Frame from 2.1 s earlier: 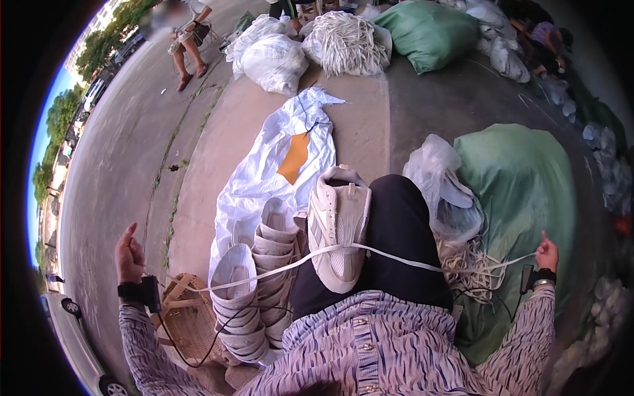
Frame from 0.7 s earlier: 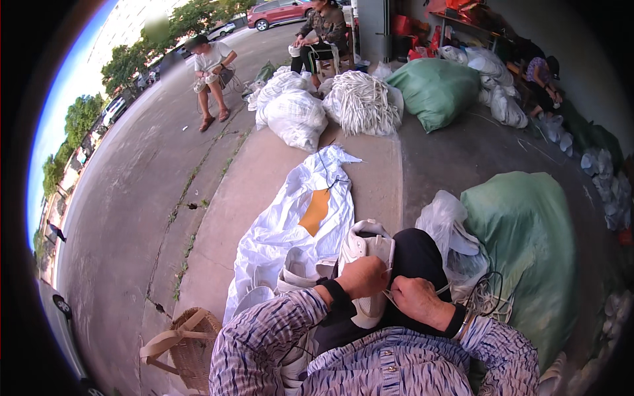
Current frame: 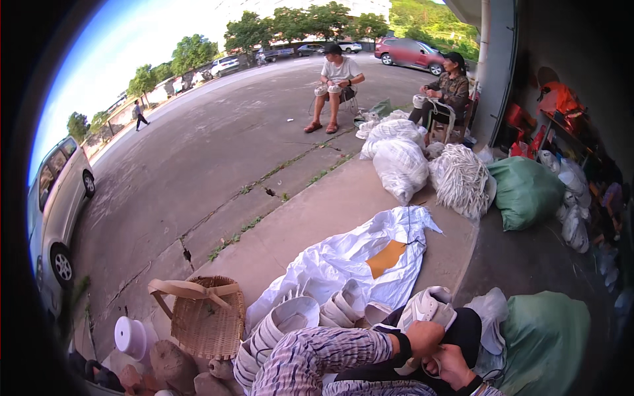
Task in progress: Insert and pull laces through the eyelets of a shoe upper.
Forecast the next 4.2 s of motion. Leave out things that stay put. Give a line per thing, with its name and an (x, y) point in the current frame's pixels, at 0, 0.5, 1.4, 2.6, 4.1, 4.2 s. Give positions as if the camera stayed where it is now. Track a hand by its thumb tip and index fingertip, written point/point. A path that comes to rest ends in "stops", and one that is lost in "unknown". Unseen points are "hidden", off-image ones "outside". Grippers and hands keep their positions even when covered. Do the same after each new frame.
white sneaker upper: (424, 325) (427, 323) (412, 329) (417, 325) (403, 331) (403, 331)
flat white shoelace: (426, 362) (439, 354) (425, 357) (441, 354) (426, 349) (426, 348)
left hand: (432, 347)/(429, 343) (442, 344)/(436, 338) (420, 343)/(419, 338) (434, 325)/(433, 323) (408, 338)/(397, 344) (408, 339)/(397, 344)
right hand: (428, 346)/(426, 357) (435, 343)/(440, 344) (430, 349)/(433, 349) (486, 316)/(478, 324) (436, 319)/(429, 326) (435, 318)/(429, 327)

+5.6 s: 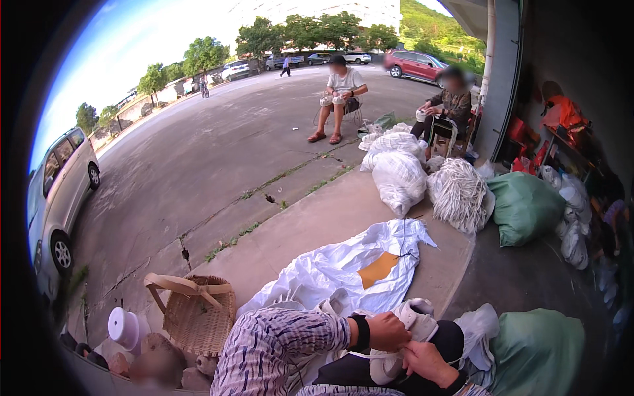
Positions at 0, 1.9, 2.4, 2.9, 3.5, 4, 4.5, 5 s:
flat white shoelace: (388, 353) (421, 352) (462, 341) (505, 325) (416, 346) (404, 349) (408, 350) (415, 356)
left hand: (399, 346)/(400, 338) (392, 361)/(415, 328) (396, 356)/(415, 329) (436, 340)/(436, 347) (396, 346)/(390, 342) (373, 346)/(377, 343) (385, 354)/(395, 337) (391, 357)/(402, 350)
right hand: (403, 350)/(399, 354) (438, 307)/(430, 312) unknown

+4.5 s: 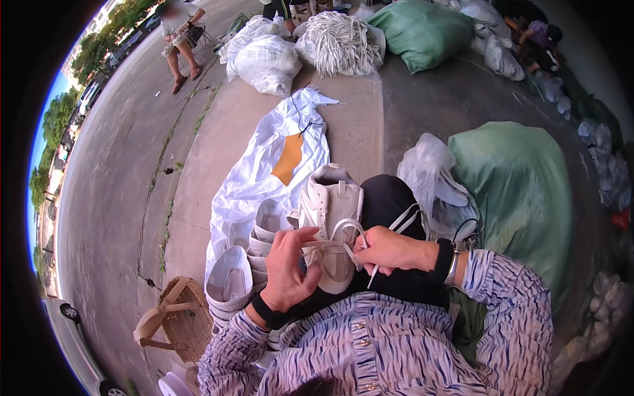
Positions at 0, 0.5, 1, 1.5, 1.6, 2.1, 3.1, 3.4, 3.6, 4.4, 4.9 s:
flat white shoelace: (345, 238) (357, 241) (351, 221) (342, 201) (340, 163) (340, 212) (332, 241) (334, 240) (338, 239) (336, 241) (334, 242)
left hand: (319, 258)/(315, 233) (332, 256)/(338, 242) (339, 263)/(333, 240) (341, 268)/(331, 237) (343, 269)/(335, 236) (339, 239)/(342, 224) (124, 258)/(129, 257) (233, 206)/(244, 221) (310, 220)/(313, 229) (311, 243)/(312, 244) (316, 237)/(315, 241)
right hand: (353, 260)/(360, 263) (378, 259)/(383, 261) (356, 195)/(372, 210) (317, 131)/(333, 152) (316, 85)/(327, 113) (334, 165)/(351, 151) (493, 245)/(493, 248) (430, 196)/(429, 195) (377, 211)/(374, 209) (361, 236)/(363, 234) (363, 238)/(362, 236)

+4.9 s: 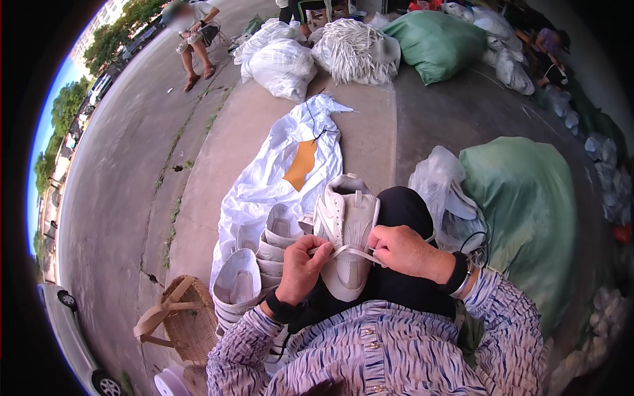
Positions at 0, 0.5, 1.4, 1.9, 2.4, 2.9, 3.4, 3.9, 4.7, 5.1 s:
flat white shoelace: (349, 250) (369, 250) (377, 245) (378, 256) (375, 255) (377, 255) (371, 250) (340, 239) (357, 242) (356, 244)
left hand: (331, 245)/(330, 249) (346, 241)/(350, 231) (380, 222)/(373, 218) (372, 243)/(367, 239) (369, 243)/(363, 243) (367, 251)/(365, 246) (352, 220)/(349, 228) (294, 194)/(296, 195) (311, 246)/(320, 244) (323, 252)/(321, 245)
right hand: (377, 248)/(376, 246) (381, 243)/(376, 239) (391, 248)/(381, 240) (383, 246)/(387, 247) (382, 246)/(384, 243) (379, 234)/(378, 231) (371, 218)/(368, 215) (365, 244)/(362, 254) (392, 268)/(385, 263) (405, 221)/(396, 222)

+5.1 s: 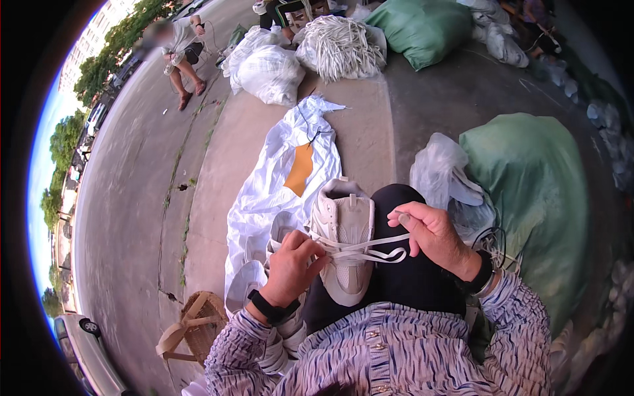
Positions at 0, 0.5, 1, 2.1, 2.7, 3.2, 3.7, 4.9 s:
flat white shoelace: (353, 249) (353, 249) (359, 247) (351, 250) (337, 244) (350, 247) stops
left hand: (322, 259)/(319, 253) (330, 265)/(322, 259) (337, 258)/(330, 255) (300, 244)/(294, 247) (188, 217)/(187, 222) (258, 239)/(261, 229) (315, 242)/(319, 238) (326, 243)/(327, 252)
right hand: (399, 222)/(391, 224) (393, 221)/(393, 226) (452, 181)/(453, 183) (399, 263)/(400, 262) (387, 242)/(385, 239) (458, 221)/(457, 227) (381, 242)/(382, 241) (379, 245)/(377, 243)

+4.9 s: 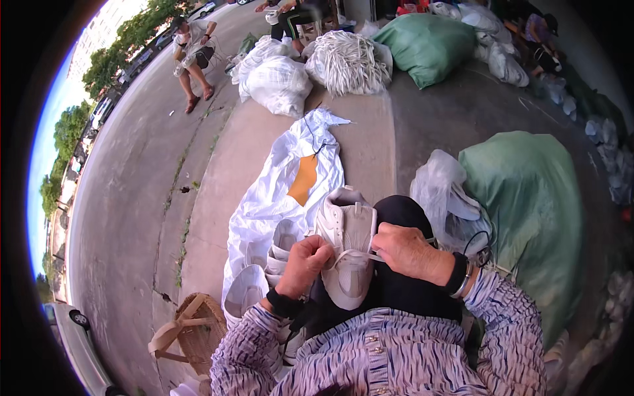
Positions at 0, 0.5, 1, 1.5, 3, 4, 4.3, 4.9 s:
flat white shoelace: (351, 254) (347, 257) (362, 252) (361, 255) (363, 248) stops
left hand: (330, 248)/(331, 256) (342, 248)/(353, 231) (350, 242)/(351, 238) (352, 219)/(357, 224) (326, 255)/(328, 249) (329, 246)/(327, 240) (323, 249)/(327, 256) (338, 243)/(331, 241)
right hand: (381, 252)/(379, 249) (369, 244)/(350, 239) (371, 246)/(373, 244) (363, 225)/(360, 224) (444, 196)/(438, 201) (401, 221)/(401, 226) (402, 219)/(402, 225) (416, 211)/(411, 215)

